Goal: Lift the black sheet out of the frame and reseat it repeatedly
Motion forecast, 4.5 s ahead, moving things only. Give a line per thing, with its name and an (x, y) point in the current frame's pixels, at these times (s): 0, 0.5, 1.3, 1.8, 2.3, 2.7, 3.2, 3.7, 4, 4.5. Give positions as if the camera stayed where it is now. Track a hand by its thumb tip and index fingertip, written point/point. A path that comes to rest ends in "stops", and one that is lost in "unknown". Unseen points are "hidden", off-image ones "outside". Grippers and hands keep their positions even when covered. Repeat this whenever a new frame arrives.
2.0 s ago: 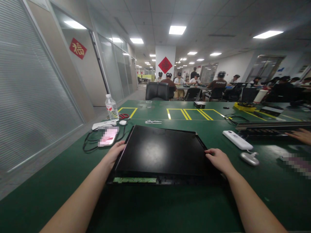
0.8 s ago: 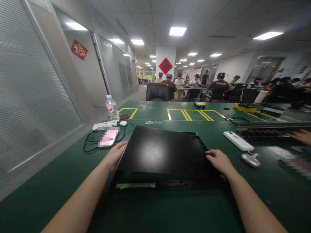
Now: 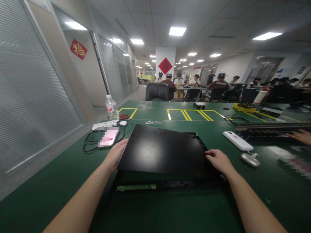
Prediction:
black glossy sheet: (164, 150) (164, 148) (171, 141) (186, 141) (220, 134) (228, 138) (228, 138) (226, 137) (224, 137) (223, 136)
left hand: (134, 142)/(135, 139) (133, 145)/(135, 137) (128, 140)/(129, 134) (133, 142)/(133, 141) (133, 151)/(133, 146) (134, 154)/(134, 148) (135, 156)/(135, 150) stops
right hand: (208, 155)/(205, 154) (207, 154)/(206, 149) (218, 144)/(209, 140) (228, 145)/(222, 145) (234, 145)/(242, 144) (237, 147)/(249, 146) (235, 148)/(249, 148) unknown

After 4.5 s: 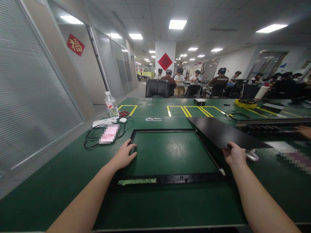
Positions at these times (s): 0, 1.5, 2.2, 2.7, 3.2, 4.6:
black glossy sheet: (223, 132) (181, 136) (166, 143) (159, 147) (158, 146) (163, 149)
left hand: (136, 153)/(137, 147) (122, 134)/(132, 136) (121, 135)/(126, 132) (120, 137)/(123, 129) unknown

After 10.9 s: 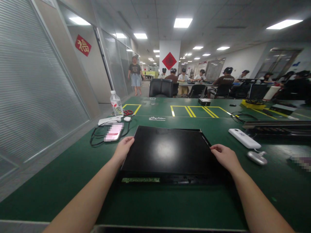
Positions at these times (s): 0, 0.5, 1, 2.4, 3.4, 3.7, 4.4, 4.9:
left hand: (137, 139)/(135, 138) (139, 142)/(135, 140) (137, 145)/(137, 144) (136, 146)/(136, 145) (136, 147)/(137, 144) (134, 146)/(133, 141) (132, 147)/(129, 151) (131, 147)/(131, 151)

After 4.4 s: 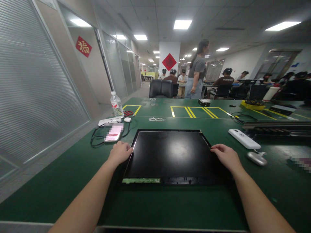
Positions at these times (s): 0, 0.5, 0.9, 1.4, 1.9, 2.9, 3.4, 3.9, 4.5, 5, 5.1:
black glossy sheet: (169, 153) (169, 153) (169, 151) (168, 149) (168, 149) (168, 147) stops
left hand: (132, 148)/(129, 152) (131, 148)/(131, 152) (131, 145)/(128, 149) (133, 141)/(128, 143) (133, 141)/(129, 139) (138, 140)/(134, 136) unknown

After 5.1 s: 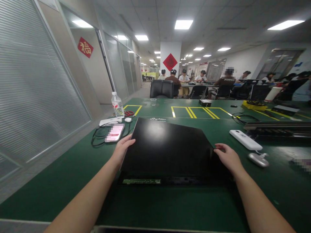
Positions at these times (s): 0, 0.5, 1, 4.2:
black glossy sheet: (169, 146) (170, 144) (174, 138) (230, 134)
left hand: (137, 140)/(138, 133) (133, 138)/(135, 130) (131, 137)/(134, 131) (139, 150)/(141, 147)
right hand: (215, 149)/(214, 147) (213, 148)/(212, 148) (226, 140)/(212, 138) (231, 145)/(247, 142)

